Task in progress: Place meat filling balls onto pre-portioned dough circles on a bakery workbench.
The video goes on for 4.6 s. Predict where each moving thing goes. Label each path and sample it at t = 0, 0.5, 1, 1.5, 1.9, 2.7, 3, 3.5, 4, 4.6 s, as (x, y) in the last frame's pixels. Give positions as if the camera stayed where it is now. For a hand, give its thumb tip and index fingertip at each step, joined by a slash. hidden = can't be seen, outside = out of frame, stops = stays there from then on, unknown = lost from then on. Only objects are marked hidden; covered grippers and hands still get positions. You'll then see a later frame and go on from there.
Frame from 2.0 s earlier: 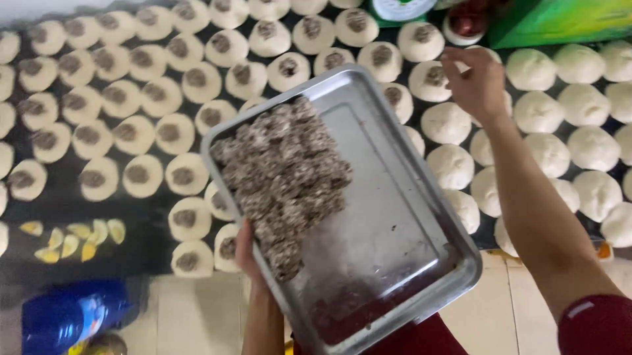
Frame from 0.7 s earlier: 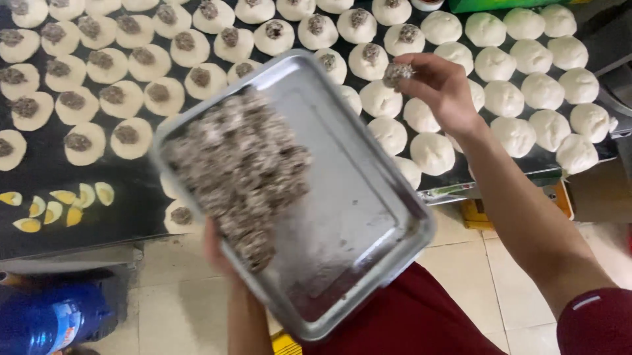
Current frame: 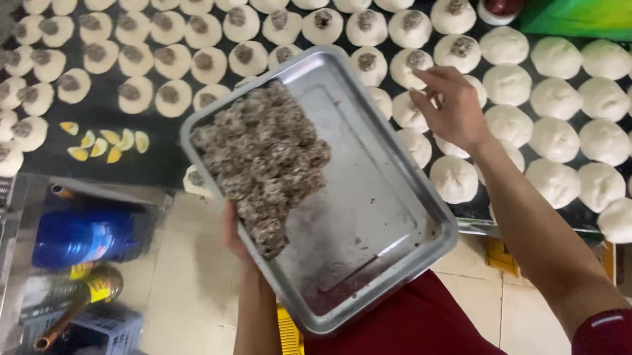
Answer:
metal tray of meatballs: (319, 187) (326, 189) (284, 200) (297, 198) (317, 201) (322, 203) (316, 198) (226, 214) (293, 187) (258, 178)
meat filling ball: hidden (337, 162) (377, 92) (388, 94) (374, 103) stops
meat filling ball: hidden hidden hidden hidden (297, 139) (314, 158) (344, 101) (363, 134) hidden hidden
left hand: (223, 206)/(242, 182) (237, 205)/(257, 180) (201, 234)/(217, 203) (208, 235)/(227, 207) (235, 219)/(253, 193) (238, 219)/(258, 193) (227, 220)/(249, 197) (140, 265)/(150, 224) (200, 214)/(223, 184) (173, 220)/(193, 182)
right hand: (411, 98)/(412, 78) (343, 176)/(332, 152) (380, 99)/(377, 81) (377, 99)/(375, 81) (302, 154)/(279, 127) (325, 171)/(311, 154) (351, 118)/(350, 88) (368, 144)/(359, 128) (326, 150)/(313, 131) (355, 143)/(350, 116)

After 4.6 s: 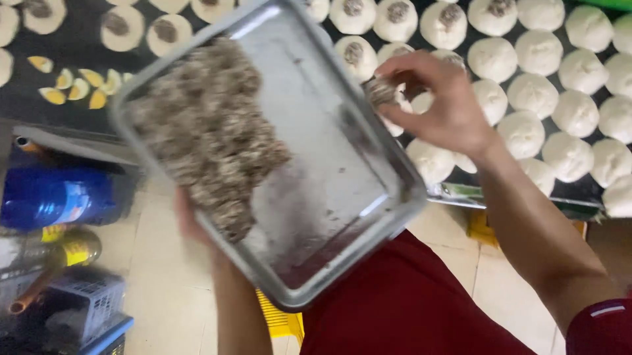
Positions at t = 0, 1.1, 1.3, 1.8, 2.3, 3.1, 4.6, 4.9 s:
metal tray of meatballs: (269, 148) (313, 145) (315, 147) (291, 134) (300, 146) (348, 153) (385, 155) (382, 155)
meat filling ball: hidden (317, 149) (312, 165) (368, 145) (440, 118) (456, 124) hidden hidden
meat filling ball: hidden hidden hidden hidden hidden (368, 164) (533, 126) (533, 126)
meat filling ball: hidden hidden hidden hidden hidden hidden (395, 169) (404, 187)
left hand: (177, 188)/(197, 149) (217, 170)/(239, 139) (221, 165)/(241, 137) (211, 168)/(233, 136) (216, 171)/(236, 138) (263, 163)/(285, 140) (303, 154)/(327, 131) (303, 155)/(326, 131)
right hand: (381, 114)/(378, 83) (315, 166)/(307, 133) (307, 182)/(317, 156) (373, 158)/(376, 124) (440, 128)/(444, 105) (364, 178)/(353, 154) (376, 175)/(354, 145) (381, 191)/(376, 166)

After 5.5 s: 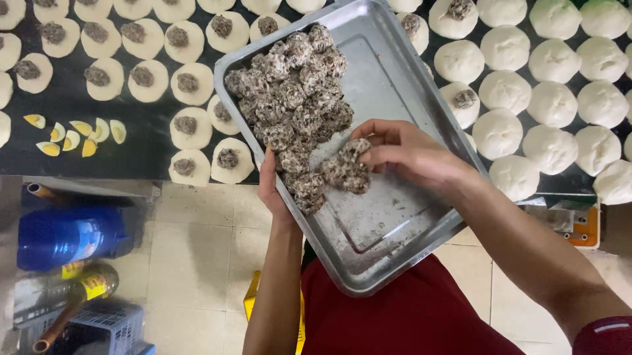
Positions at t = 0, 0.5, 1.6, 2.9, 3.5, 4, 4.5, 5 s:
metal tray of meatballs: (351, 145) (338, 148) (337, 135) (346, 141) (329, 154) (375, 143) (392, 146) (394, 140)
meat filling ball: (355, 153) (400, 100) (411, 29) stops
meat filling ball: (355, 179) (367, 156) (391, 134) (482, 13) stops
meat filling ball: (334, 172) (345, 149) (355, 132) (380, 118) outside outside stops
meat filling ball: hidden hidden hidden hidden hidden (359, 106) (380, 129) (408, 137)
left hand: (268, 153)/(288, 131) (251, 161)/(275, 142) (248, 147)/(269, 123) (257, 148)/(278, 124) (242, 171)/(255, 146) (287, 144)/(305, 121) (308, 146)/(331, 125) (307, 147)/(331, 127)
right hand: (361, 165)/(351, 145) (412, 109)/(402, 88) (392, 155)/(382, 127) (377, 142)/(363, 114) (432, 7)/outside (382, 100)/(370, 86) (388, 149)/(391, 126) (407, 151)/(409, 123)

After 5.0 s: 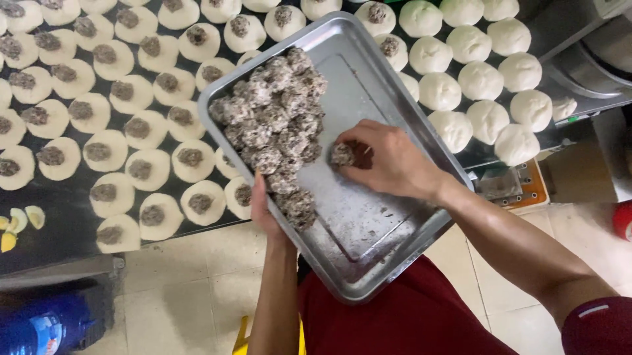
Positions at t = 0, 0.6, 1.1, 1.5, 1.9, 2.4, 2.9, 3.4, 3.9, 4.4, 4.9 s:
metal tray of meatballs: (336, 158) (297, 167) (327, 164) (317, 165) (296, 170) (275, 177) (295, 152) (268, 159) (186, 178) (258, 148) (271, 142)
meat filling ball: (343, 155) (414, 95) (409, 88) stops
meat filling ball: hidden hidden hidden (306, 138) (334, 118) (365, 82) stops
meat filling ball: hidden hidden hidden hidden hidden hidden (263, 206) (350, 119) (373, 111) (377, 115) (377, 115)
left hand: (254, 182)/(274, 158) (214, 200)/(229, 176) (247, 181)/(264, 157) (240, 185)/(258, 159) (211, 207)/(229, 187) (189, 215)/(204, 188) (222, 187)/(246, 162) (208, 215)/(191, 200) (125, 270)/(108, 234) (193, 211)/(182, 187) (201, 190)/(213, 159)
right hand: (347, 167)/(343, 141) (411, 107)/(413, 83) (326, 143)/(304, 124) (319, 156)/(320, 139) (342, 137)/(327, 106) (372, 96)/(381, 70) (272, 226)/(263, 190) (361, 135)/(355, 105) (375, 123)/(374, 103) (390, 103)/(394, 86) (272, 230)/(257, 214)

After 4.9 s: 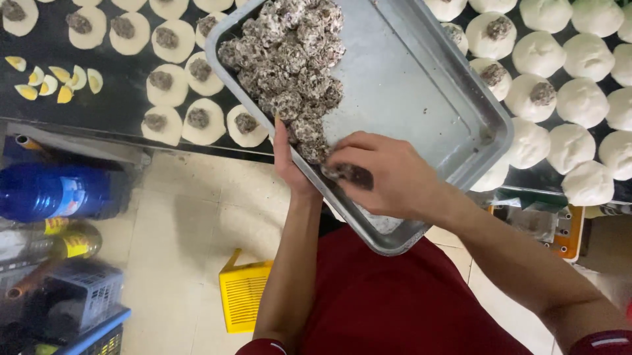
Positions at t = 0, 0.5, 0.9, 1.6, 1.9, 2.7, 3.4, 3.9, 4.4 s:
metal tray of meatballs: (359, 99) (239, 114) (232, 116) (331, 107) (325, 109) (187, 115) (301, 92) (394, 101) (360, 84)
meat filling ball: (338, 172) (448, 92) (422, 117) hidden hidden (433, 109) hidden hidden hidden
meat filling ball: hidden hidden hidden (286, 151) (304, 143) (384, 128) hidden hidden hidden
meat filling ball: hidden hidden hidden hidden hidden (167, 188) (272, 153) (380, 160) (514, 153)
left hand: (276, 126)/(296, 98) (162, 177)/(166, 131) (153, 181)/(157, 132) (259, 150)/(279, 122) (250, 150)/(273, 118) (125, 192)/(114, 153) (236, 146)/(238, 114) (310, 135)/(314, 114) (285, 123)/(290, 82)
right hand: (341, 187)/(331, 166) (446, 105)/(448, 84) (425, 126)/(425, 106) (285, 167)/(276, 137) (313, 148)/(306, 129) (387, 135)/(383, 119) (437, 99)/(437, 89) (391, 169)/(378, 147) (518, 165)/(527, 143)

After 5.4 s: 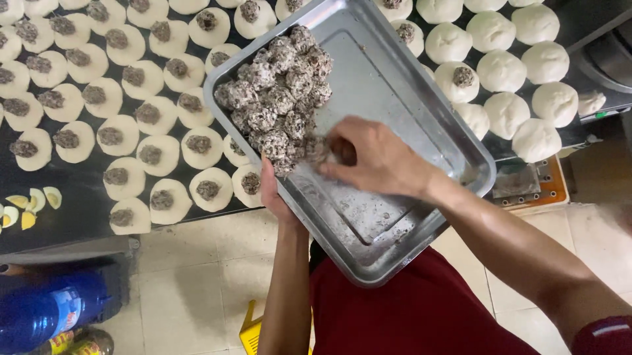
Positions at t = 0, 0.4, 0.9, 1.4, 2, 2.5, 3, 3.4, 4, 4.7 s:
metal tray of meatballs: (349, 136) (358, 132) (320, 137) (374, 141) (382, 142) (369, 150) (383, 146) (394, 151) (386, 151) (369, 160)
meat filling ball: (317, 150) (343, 154) (494, 102) (492, 108) (488, 118) stops
meat filling ball: hidden hidden hidden hidden (355, 128) (501, 55) (534, 62) stops
meat filling ball: hidden hidden hidden hidden hidden hidden hidden (392, 93) (394, 115) hidden
left hand: (264, 162)/(282, 130) (282, 163)/(297, 143) (254, 169)/(274, 146) (290, 154)/(319, 135) (297, 153)/(324, 129) (297, 162)/(315, 143) (297, 162)/(321, 158) (314, 156)/(336, 133) (306, 163)/(327, 139) (289, 175)/(307, 153)
right hand: (330, 165)/(333, 143) (345, 168)/(341, 139) (488, 111)/(495, 88) (429, 126)/(427, 98) (367, 150)/(365, 127) (494, 75)/(500, 47) (512, 69)/(517, 40) (391, 109)/(386, 76) (396, 122)/(394, 94) (419, 59)/(420, 30)

